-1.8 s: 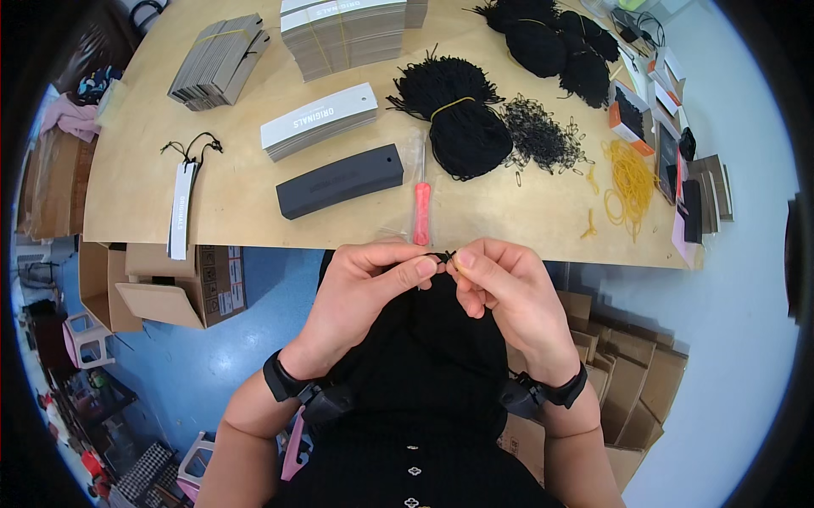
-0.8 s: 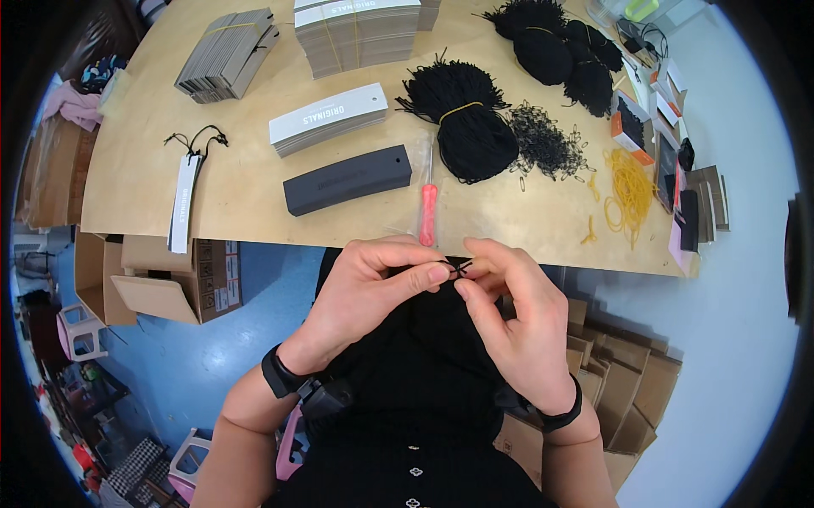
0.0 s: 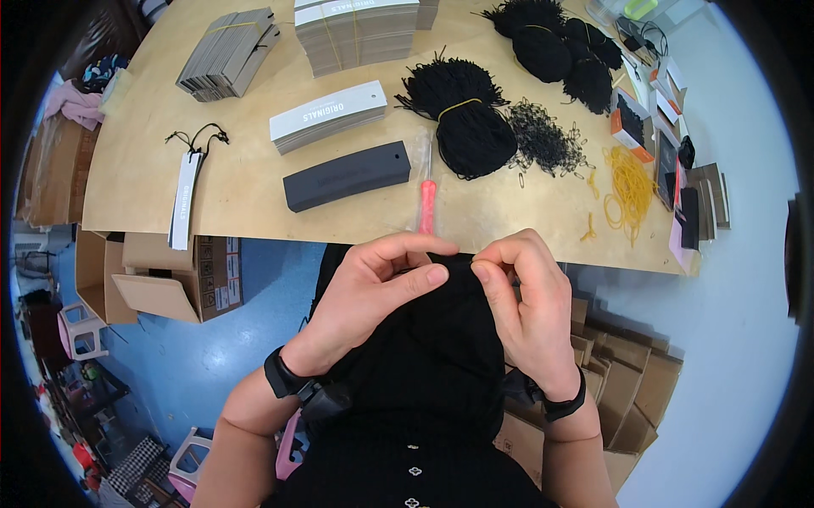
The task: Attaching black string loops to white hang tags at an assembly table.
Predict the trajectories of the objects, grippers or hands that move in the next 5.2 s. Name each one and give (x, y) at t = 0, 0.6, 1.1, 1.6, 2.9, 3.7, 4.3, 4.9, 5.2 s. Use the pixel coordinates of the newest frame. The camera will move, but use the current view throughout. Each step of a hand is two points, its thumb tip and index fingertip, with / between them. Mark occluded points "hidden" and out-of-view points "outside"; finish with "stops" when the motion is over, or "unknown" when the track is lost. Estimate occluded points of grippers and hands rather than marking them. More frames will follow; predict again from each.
black string loop: (458, 259) (461, 267) (459, 270) (465, 276) (444, 301) (451, 280) (466, 277) (451, 266) (461, 275)
left hand: (442, 275)/(452, 255) (449, 271)/(454, 262) (438, 273)/(446, 265) (450, 285)/(459, 267) (440, 294)/(443, 293) (438, 289)/(444, 281) (410, 279)/(414, 275) (349, 117)/(350, 81) (344, 135)/(339, 99)
right hand: (479, 266)/(487, 260) (480, 282)/(486, 257) (486, 278)/(496, 271) (471, 288)/(482, 283) (456, 300)/(464, 292) (462, 285)/(472, 279) (521, 283)/(530, 275) (468, 290)/(472, 287) (474, 301)/(479, 295)

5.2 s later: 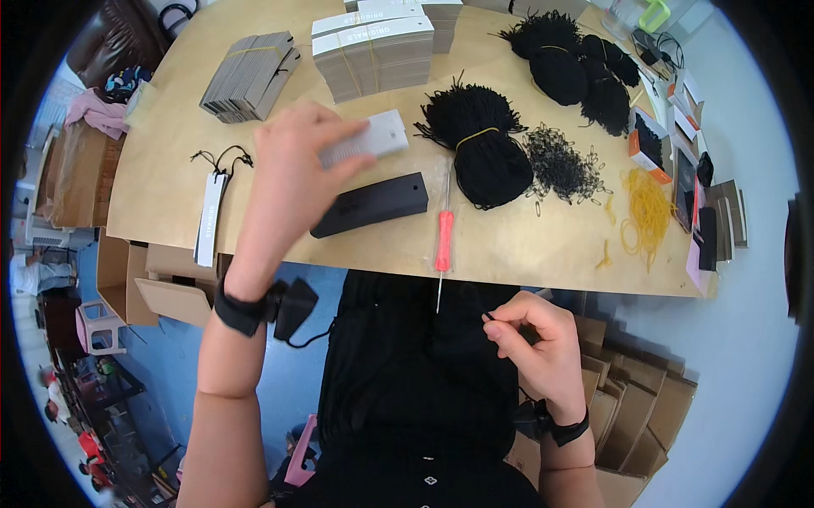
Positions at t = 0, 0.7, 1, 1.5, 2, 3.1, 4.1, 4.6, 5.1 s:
black string loop: (474, 302) (471, 318) (489, 315) (448, 327) (456, 324) (439, 335) (443, 335) (324, 239) (233, 156)
white hang tag: (356, 141) (373, 185) (397, 306) (415, 311) (415, 303) (396, 347) (390, 339) (213, 187) (219, 219)
black hang tag: (369, 199) (380, 196) (404, 317) hidden hidden hidden hidden hidden (202, 214)
left hand: (362, 164)/(357, 128) (374, 202)/(373, 170) (398, 315)/(402, 281) (419, 324)/(420, 288) (427, 315)/(428, 289) (403, 357)/(424, 344) (398, 344)/(417, 318) (207, 172)/(208, 128) (209, 204)/(201, 169)
right hand: (486, 328)/(491, 322) (484, 341)/(489, 337) (497, 334)/(502, 331) (463, 348)/(467, 340) (472, 340)/(477, 334) (451, 332)/(448, 307) (472, 339)/(470, 338) (515, 346)/(473, 320) (508, 252)/(507, 236)

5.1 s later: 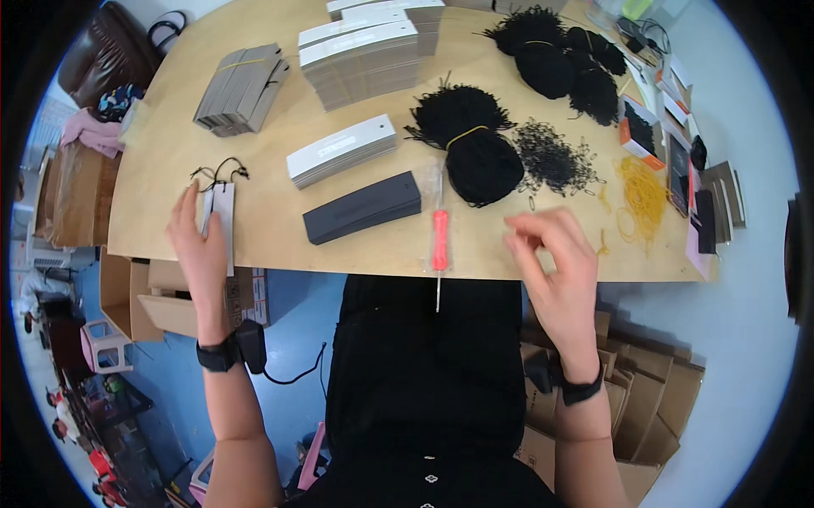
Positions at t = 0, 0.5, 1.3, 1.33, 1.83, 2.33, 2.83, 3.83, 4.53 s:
black string loop: hidden (508, 207) (474, 259) (475, 260) (467, 305) (483, 307) (463, 275) (462, 275) (464, 284)
left hand: (214, 214)/(204, 181) (440, 275)/(458, 261) (456, 275)/(479, 272) (454, 280)/(477, 273) (441, 315)/(466, 308) (471, 320)/(477, 298) (457, 290)/(458, 285) (450, 283)/(454, 273) (454, 288)/(456, 282)
right hand: (508, 248)/(507, 233) (511, 221)/(516, 212) (481, 290)/(474, 282) (477, 292)/(468, 283) (499, 288)/(497, 289) (496, 307)/(503, 300) (539, 206)/(546, 206) (478, 279)/(484, 282) (473, 295)/(485, 290)

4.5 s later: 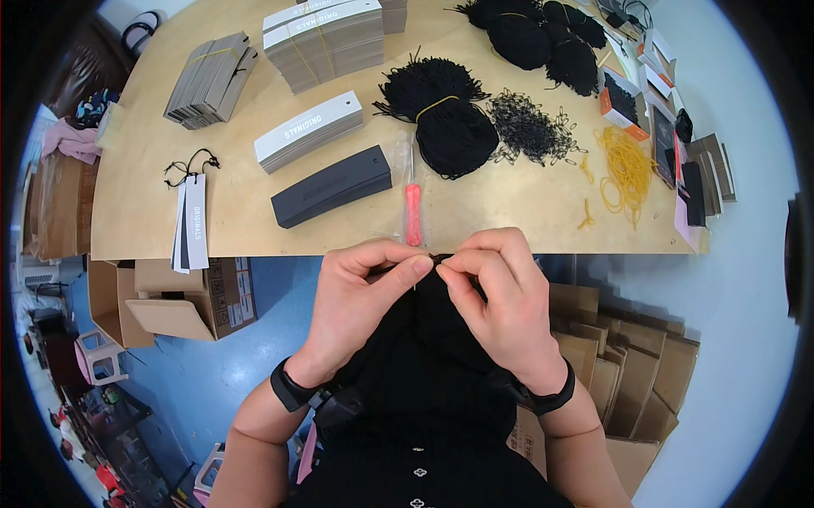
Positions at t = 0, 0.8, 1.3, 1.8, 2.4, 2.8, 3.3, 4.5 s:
black string loop: (436, 259) (434, 268) (429, 270) (425, 270) (436, 269) (429, 279) (424, 280) (438, 284)
left hand: (426, 263)/(428, 257) (424, 271)/(430, 264) (416, 268)/(424, 265) (396, 274)/(402, 267) (420, 281)/(428, 265) (417, 280)/(427, 279) (421, 290)/(424, 287) (416, 288)/(430, 277)
right hand: (447, 270)/(458, 263) (450, 274)/(451, 258) (452, 280)/(456, 270) (461, 272)/(467, 266) (443, 289)/(452, 279) (448, 299)/(455, 278) (447, 299)/(441, 277) (472, 286)/(479, 278)

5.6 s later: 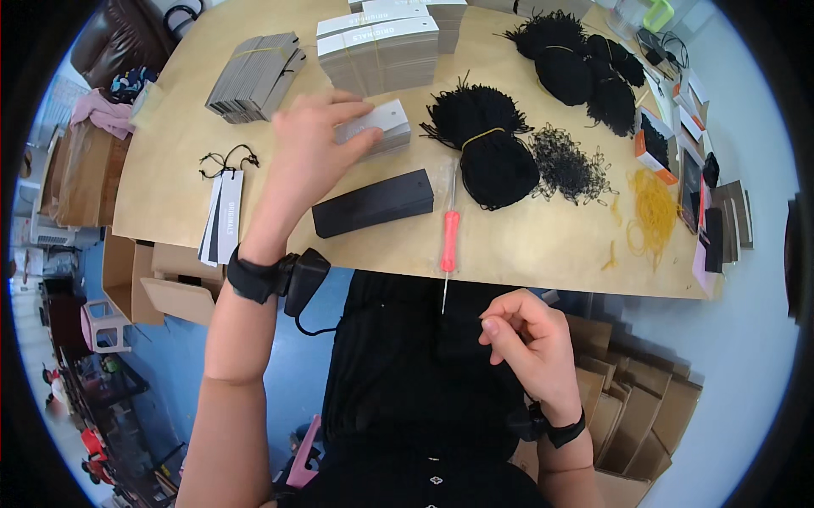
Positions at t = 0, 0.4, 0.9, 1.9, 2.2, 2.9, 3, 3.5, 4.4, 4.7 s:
black string loop: (466, 320) (466, 324) (492, 323) (439, 347) (436, 347) (433, 367) (432, 363) (440, 341) (238, 147) (241, 146)
white hang tag: (365, 124) (385, 193) (417, 300) (414, 342) (409, 348) (406, 354) (410, 350) (403, 336) (241, 211) (239, 220)
black hang tag: (373, 199) (397, 203) (422, 314) (398, 340) (393, 342) hidden hidden hidden hidden hidden
left hand: (374, 140)/(368, 112) (391, 205)/(391, 174) (414, 312)/(422, 277) (421, 352)/(440, 335) (412, 359)/(431, 339) (413, 369)/(429, 349) (415, 367)/(431, 345) (415, 352)/(430, 314) (233, 204)/(228, 170) (262, 219)/(263, 180)
right hand: (485, 323)/(485, 320) (487, 327)/(486, 323) (508, 327)/(507, 325) (445, 355)/(452, 345) (451, 336)/(453, 322) (444, 380)/(450, 375) (439, 378)/(442, 366) (449, 360)/(449, 350) (538, 322)/(503, 307) (524, 218)/(531, 206)

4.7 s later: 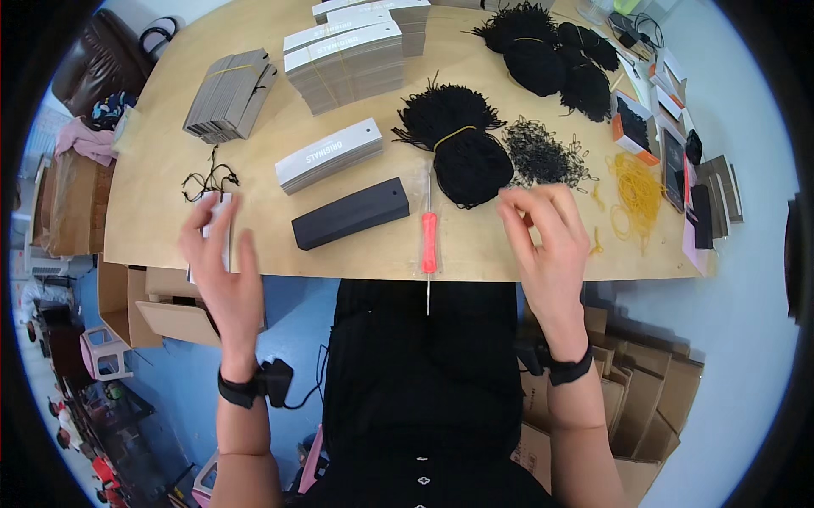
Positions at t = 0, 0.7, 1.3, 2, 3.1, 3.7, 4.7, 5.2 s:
black string loop: hidden (444, 256) (449, 262) (460, 282) (457, 281) (460, 286) (456, 303) (447, 303)
left hand: (241, 239)/(237, 200) (443, 224)/(472, 233) (441, 271)/(464, 269) (445, 294)/(454, 283) (444, 288)/(449, 288) (444, 291)/(448, 286) (441, 309)/(451, 302) (435, 307)/(447, 299)
right hand: (499, 212)/(505, 200) (452, 335)/(448, 327) (463, 308)/(471, 296) (511, 244)/(513, 231) (509, 260)/(521, 256) (469, 297)/(482, 293) (475, 306)/(481, 295) (467, 311)/(474, 291)

